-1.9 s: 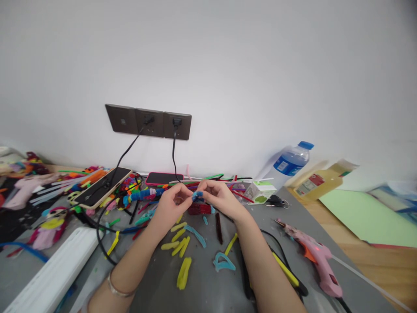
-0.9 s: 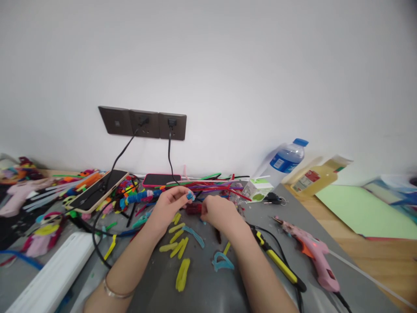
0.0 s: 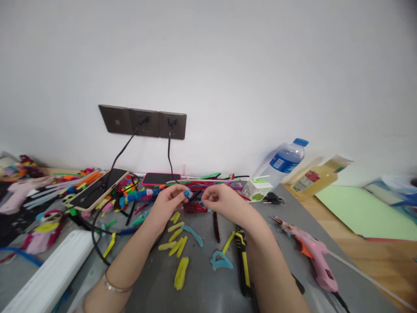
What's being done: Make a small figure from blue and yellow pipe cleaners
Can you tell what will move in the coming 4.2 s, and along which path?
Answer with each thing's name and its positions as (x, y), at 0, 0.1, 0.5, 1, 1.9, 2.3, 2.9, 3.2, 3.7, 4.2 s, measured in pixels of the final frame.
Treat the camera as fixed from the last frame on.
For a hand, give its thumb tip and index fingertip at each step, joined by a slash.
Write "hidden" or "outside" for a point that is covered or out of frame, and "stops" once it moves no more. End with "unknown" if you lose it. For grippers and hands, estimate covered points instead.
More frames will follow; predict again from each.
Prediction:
small folded blue pipe cleaner: (187, 193) (190, 196) (191, 198) (192, 199) (198, 231) stops
small folded blue pipe cleaner: (203, 203) (205, 195) (197, 196) (195, 196) (200, 221) stops
light blue pipe cleaner length: (192, 233) (192, 233) (192, 233) (192, 233) (197, 238) (201, 232) (197, 206) (191, 191) (192, 206) (194, 203)
light blue pipe cleaner length: (194, 235) (194, 235) (194, 235) (194, 235) (199, 240) (203, 234) (199, 204) (195, 230) (190, 243) (190, 243)
left hand: (190, 192)/(188, 192) (192, 194)/(191, 194) (193, 196)/(193, 195) (194, 199)/(191, 196) (190, 231)/(198, 230) (188, 231)/(197, 232) (191, 213)/(190, 213) (188, 199)/(182, 203) (185, 203)/(186, 210) (187, 202)/(187, 210)
right hand: (204, 205)/(202, 207) (204, 196)/(203, 198) (196, 195)/(196, 196) (193, 195)/(194, 197) (205, 213)/(201, 212) (200, 213)/(196, 213) (202, 210)/(197, 210) (204, 222)/(201, 223) (198, 206)/(194, 206) (200, 201)/(197, 203)

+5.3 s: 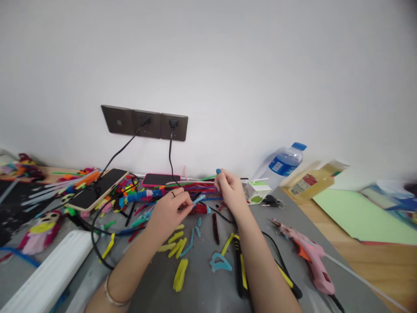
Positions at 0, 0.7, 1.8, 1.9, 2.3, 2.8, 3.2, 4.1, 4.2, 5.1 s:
light blue pipe cleaner length: (199, 199) (194, 198) (194, 195) (193, 195) (191, 191) (194, 190) (195, 190) (184, 194) (183, 206) (188, 201)
left hand: (188, 202)/(188, 210) (184, 198)/(184, 206) (185, 199)/(189, 194) (183, 197)/(187, 192) (184, 196)/(187, 193) (187, 197)/(186, 202) (188, 199)/(188, 201) (183, 191)/(183, 184) (185, 193)/(185, 188) (178, 220)/(181, 222)
right hand: (216, 170)/(217, 186) (198, 194)/(197, 196) (194, 196)/(193, 197) (194, 195)/(195, 199) (196, 189)/(197, 194) (198, 185)/(203, 193) (193, 188)/(195, 188) (186, 205)/(187, 205) (185, 207)/(186, 208) (193, 195)/(195, 198)

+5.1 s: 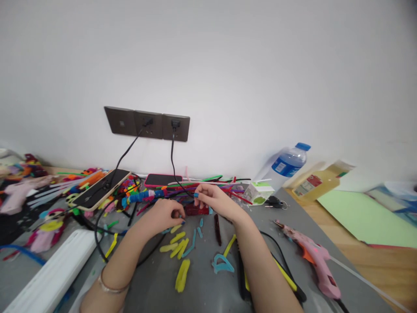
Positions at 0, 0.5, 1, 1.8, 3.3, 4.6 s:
light blue pipe cleaner length: (190, 202) (192, 200) (194, 194) (194, 198) (204, 185) (192, 193)
left hand: (180, 221)/(183, 222) (184, 194)/(182, 194) (191, 198)/(186, 200) (193, 200)/(190, 206) (196, 209)/(197, 213) (189, 198)/(184, 193)
right hand: (194, 196)/(197, 199) (191, 200)/(190, 194) (193, 194)/(192, 193) (193, 195)/(194, 195) (203, 184)/(203, 185) (199, 192)/(196, 192)

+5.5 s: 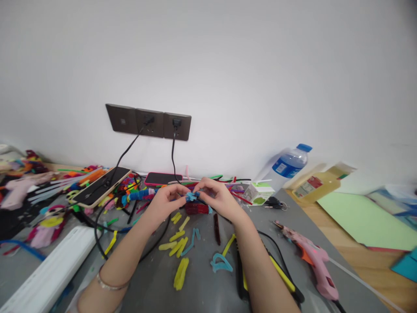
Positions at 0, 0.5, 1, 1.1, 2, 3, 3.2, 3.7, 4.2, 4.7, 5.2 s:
light blue pipe cleaner length: (192, 197) (192, 197) (195, 194) (195, 196) (194, 191) (196, 205) (196, 204) (193, 199) (190, 192) (184, 192) (186, 192)
left hand: (190, 198)/(191, 195) (190, 197)/(190, 195) (193, 211)/(195, 211) (192, 202)/(193, 202) (187, 194)/(185, 200) (197, 206)/(195, 212) (198, 207)/(195, 209) (196, 198)/(193, 198) (191, 191)/(189, 193) (187, 187)/(183, 188) (187, 188)/(183, 190)
right hand: (198, 192)/(194, 195) (199, 191)/(195, 194) (199, 190)/(196, 192) (199, 191)/(196, 193) (195, 192)/(192, 190) (196, 201)/(196, 202) (195, 199)/(197, 201) (195, 192)/(193, 194) (192, 189)/(192, 191) (186, 194)/(185, 191) (188, 193)/(187, 193)

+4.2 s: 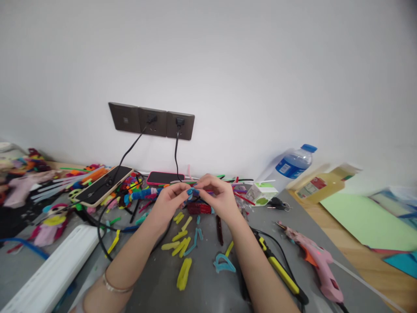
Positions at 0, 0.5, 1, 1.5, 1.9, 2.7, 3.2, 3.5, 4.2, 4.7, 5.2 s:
light blue pipe cleaner length: (194, 192) (187, 192) (190, 192) (192, 194) (194, 197) (190, 189) (186, 187) (187, 187) (191, 191) stops
light blue pipe cleaner length: (194, 243) (194, 243) (194, 243) (194, 243) (194, 243) (194, 243) (194, 248) (193, 249) (213, 182) (203, 185) (202, 189)
left hand: (194, 190)/(192, 193) (190, 186)/(186, 187) (191, 187)/(186, 190) (193, 193)/(190, 192) (194, 193)/(192, 196) (188, 187)/(187, 187) (184, 184)/(184, 176) (187, 186)/(183, 176) (193, 191)/(191, 181) (192, 191)/(191, 187) (191, 190)/(188, 188)
right hand: (196, 189)/(196, 191) (189, 194)/(189, 191) (191, 192)/(190, 192) (194, 191)/(195, 195) (196, 193)/(196, 199) (197, 198)/(194, 197) (201, 251)/(193, 252) (203, 248)/(197, 253) (213, 181)/(215, 182) (202, 186)/(207, 185) (198, 190)/(200, 190)

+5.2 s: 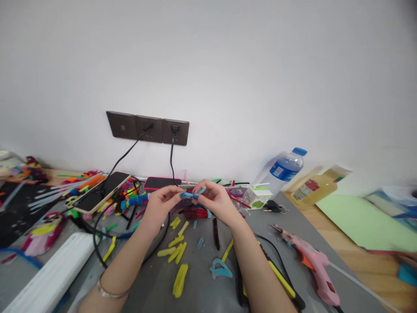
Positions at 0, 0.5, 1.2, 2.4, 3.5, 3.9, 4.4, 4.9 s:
light blue pipe cleaner length: (184, 196) (184, 197) (187, 204) (194, 213) (196, 258) stops
light blue pipe cleaner length: (196, 194) (197, 197) (197, 205) (205, 193) (193, 200) (193, 201) (192, 205) (194, 198)
left hand: (186, 195)/(184, 193) (187, 195)/(184, 195) (190, 201)/(189, 202) (196, 211)/(195, 206) (191, 201)/(188, 204) (193, 205)/(189, 213) (193, 210)/(188, 217) (190, 203)/(189, 203)
right hand: (192, 194)/(195, 195) (191, 198)/(192, 199) (192, 205)/(194, 207) (204, 195)/(207, 194) (194, 199)/(195, 201) (194, 199)/(195, 198) (190, 203)/(193, 203) (193, 200)/(196, 197)

